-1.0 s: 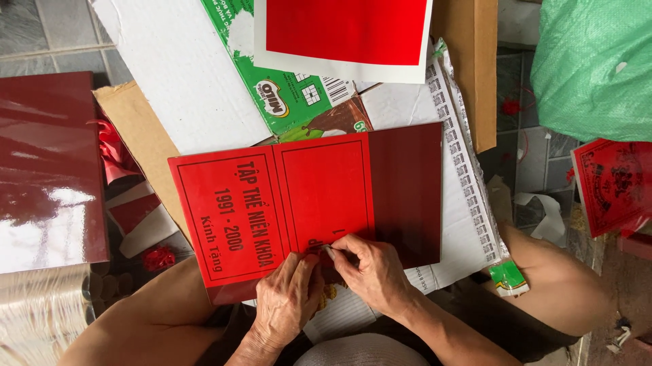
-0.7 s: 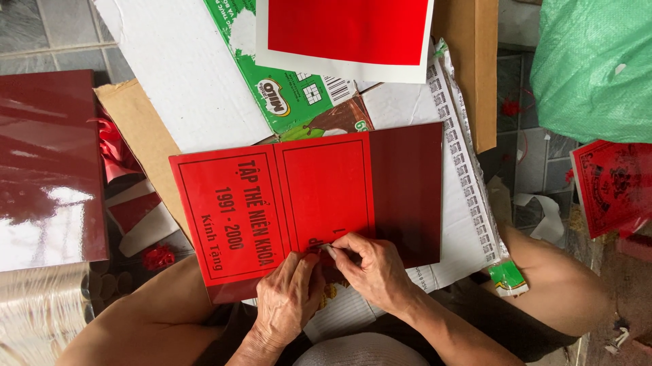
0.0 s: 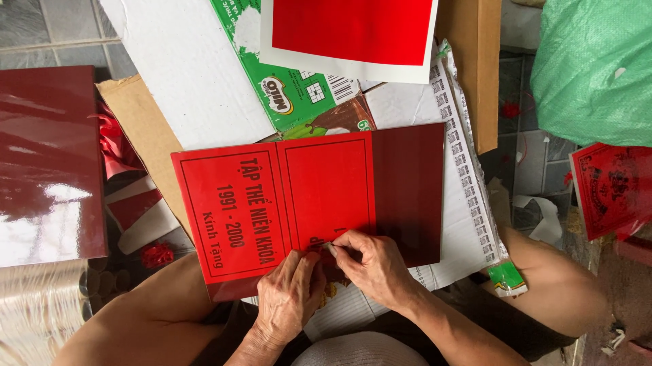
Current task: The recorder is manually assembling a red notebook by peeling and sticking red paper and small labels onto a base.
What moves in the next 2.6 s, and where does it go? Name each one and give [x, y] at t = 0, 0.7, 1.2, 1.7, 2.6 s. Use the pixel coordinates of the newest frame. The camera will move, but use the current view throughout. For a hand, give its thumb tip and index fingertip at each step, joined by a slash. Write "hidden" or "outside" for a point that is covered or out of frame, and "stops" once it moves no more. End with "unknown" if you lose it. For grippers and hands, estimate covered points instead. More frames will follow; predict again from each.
small metal blade: [329, 246] [327, 245] hidden hidden [342, 236]
left hand: [317, 268]/[311, 257] [326, 277]/[323, 266] [316, 305]/[321, 290] [312, 307]/[315, 287] [314, 294]/[312, 276]
right hand: [335, 252]/[335, 251] [333, 246]/[335, 245] [328, 243]/[334, 240] [326, 242]/[335, 242] [349, 238]/[348, 235]

